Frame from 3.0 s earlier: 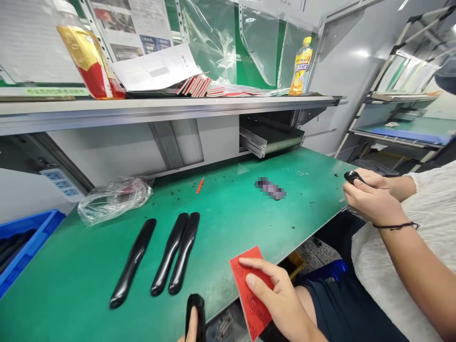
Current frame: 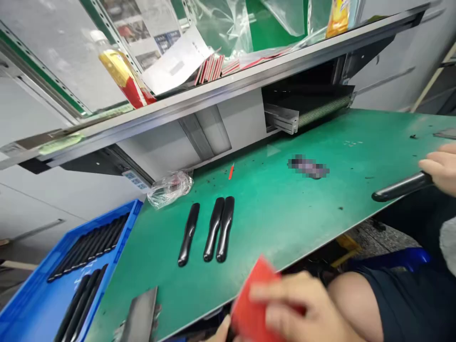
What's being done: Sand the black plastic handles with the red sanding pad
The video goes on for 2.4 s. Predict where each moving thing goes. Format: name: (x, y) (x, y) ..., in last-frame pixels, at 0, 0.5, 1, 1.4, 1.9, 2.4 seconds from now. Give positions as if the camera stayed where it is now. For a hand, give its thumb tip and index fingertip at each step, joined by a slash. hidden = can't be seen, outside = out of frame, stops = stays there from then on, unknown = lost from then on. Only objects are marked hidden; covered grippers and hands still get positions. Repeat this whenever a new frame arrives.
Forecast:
red sanding pad: (255, 302) (275, 292) outside (259, 306) (274, 227) (268, 227)
black plastic handle: hidden (184, 313) (195, 307) (186, 331) (162, 263) (176, 237)
right hand: (260, 284)/(250, 268) (272, 271)/(259, 263) (263, 299)/(249, 275) (253, 299)/(236, 292) (274, 226)/(265, 219) (269, 225)/(259, 220)

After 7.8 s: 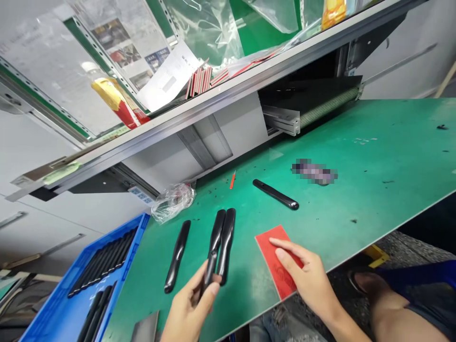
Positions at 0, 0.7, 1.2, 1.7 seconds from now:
red sanding pad: (279, 260) (249, 298) (270, 245) (271, 244)
black plastic handle: (208, 277) (195, 272) (189, 269) (209, 246)
right hand: (276, 250)/(268, 242) (244, 294)/(238, 280) (265, 239)/(263, 233) (266, 238)/(263, 232)

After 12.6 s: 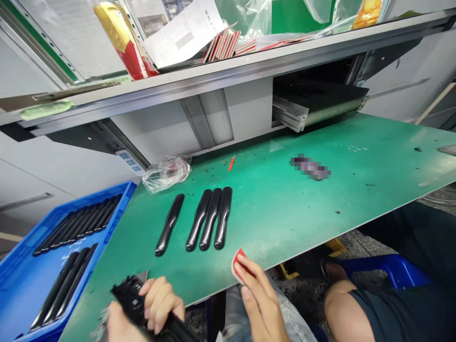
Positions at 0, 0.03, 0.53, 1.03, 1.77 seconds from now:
red sanding pad: (239, 267) (241, 270) (241, 297) (260, 296) (264, 229)
black plastic handle: (153, 314) (154, 313) (190, 305) (154, 288) (156, 226)
left hand: (150, 277)/(142, 294) (150, 277)/(142, 294) (180, 261)/(171, 277) (143, 263)/(134, 276) (167, 203)/(161, 203)
right hand: (243, 298)/(233, 274) (247, 294)/(236, 269) (264, 338)/(240, 290) (267, 340)/(259, 303) (263, 232)/(256, 218)

